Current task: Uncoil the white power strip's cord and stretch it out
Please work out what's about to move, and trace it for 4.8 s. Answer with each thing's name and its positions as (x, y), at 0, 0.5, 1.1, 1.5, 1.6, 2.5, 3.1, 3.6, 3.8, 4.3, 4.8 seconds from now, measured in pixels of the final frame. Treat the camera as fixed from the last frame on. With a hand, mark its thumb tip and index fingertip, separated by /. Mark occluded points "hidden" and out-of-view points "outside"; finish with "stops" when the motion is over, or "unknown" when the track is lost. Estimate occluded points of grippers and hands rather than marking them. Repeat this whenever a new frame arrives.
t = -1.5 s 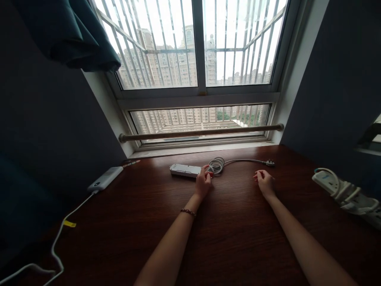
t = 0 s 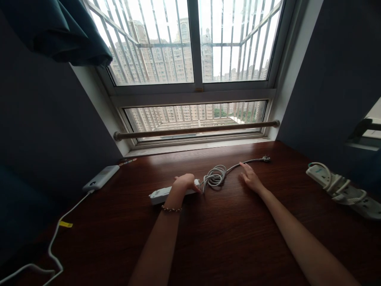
white power strip with cord: (174, 192) (174, 193) (171, 188) (169, 189) (168, 189) stops
left hand: (200, 192)/(194, 186) (200, 194)/(198, 189) (199, 182)/(196, 175) (208, 178)/(208, 179) (210, 179)/(211, 179) (218, 185)/(219, 182) (210, 180)/(212, 179) (217, 187)/(219, 184) (218, 190)/(218, 188) (211, 176)/(209, 179) (219, 185)/(219, 183)
right hand: (242, 172)/(238, 163) (233, 176)/(229, 167) (230, 176)/(230, 177) (228, 177)/(228, 179) (226, 179)/(225, 180) (223, 183)/(226, 178) (235, 172)/(232, 170) (219, 185)/(221, 183) (220, 186)/(222, 183) (228, 178)/(228, 182) (220, 183)/(223, 183)

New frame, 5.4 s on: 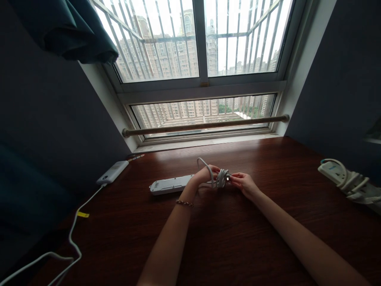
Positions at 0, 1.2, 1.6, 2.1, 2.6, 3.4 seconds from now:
white power strip with cord: (173, 184) (173, 185) (174, 186) (174, 187) (181, 187) (182, 186)
left hand: (220, 177)/(223, 177) (219, 182)/(218, 187) (220, 184)/(216, 188) (221, 182)/(219, 188) (217, 178)/(215, 180) (221, 182)/(218, 178)
right hand: (229, 177)/(232, 177) (219, 186)/(222, 180) (225, 182)/(225, 181) (220, 184)/(227, 182) (225, 182)/(229, 181) (222, 161)/(220, 164)

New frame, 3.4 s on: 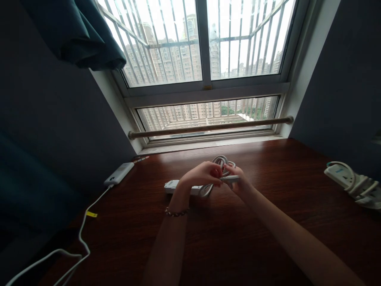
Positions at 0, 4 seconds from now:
white power strip with cord: (188, 188) (160, 169)
left hand: (226, 185)/(222, 180) (158, 148)/(172, 147)

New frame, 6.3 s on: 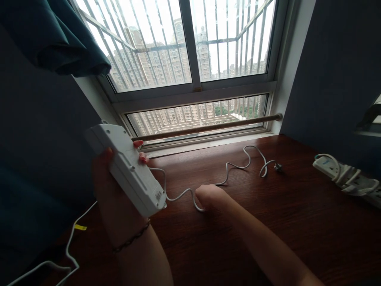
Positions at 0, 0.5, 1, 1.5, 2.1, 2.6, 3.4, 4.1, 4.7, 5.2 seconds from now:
white power strip with cord: (127, 168) (115, 172) (143, 171) (196, 193) (205, 160) (177, 158) (164, 160) (182, 141) (188, 158) (182, 163)
left hand: (111, 152)/(133, 146) (80, 159)/(114, 139) (127, 149)/(145, 142) (207, 162)/(220, 171) (209, 172)/(210, 156) (188, 164)/(199, 150) (182, 149)/(190, 150) unknown

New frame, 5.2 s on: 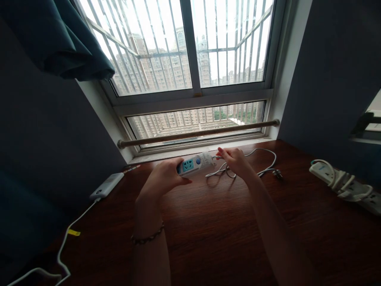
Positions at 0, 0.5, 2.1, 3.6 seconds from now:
white power strip with cord: (182, 167) (178, 171) (173, 177) (169, 166)
right hand: (218, 148)/(216, 158) (214, 165)/(214, 167) (206, 166)/(205, 151) (216, 166)/(211, 165)

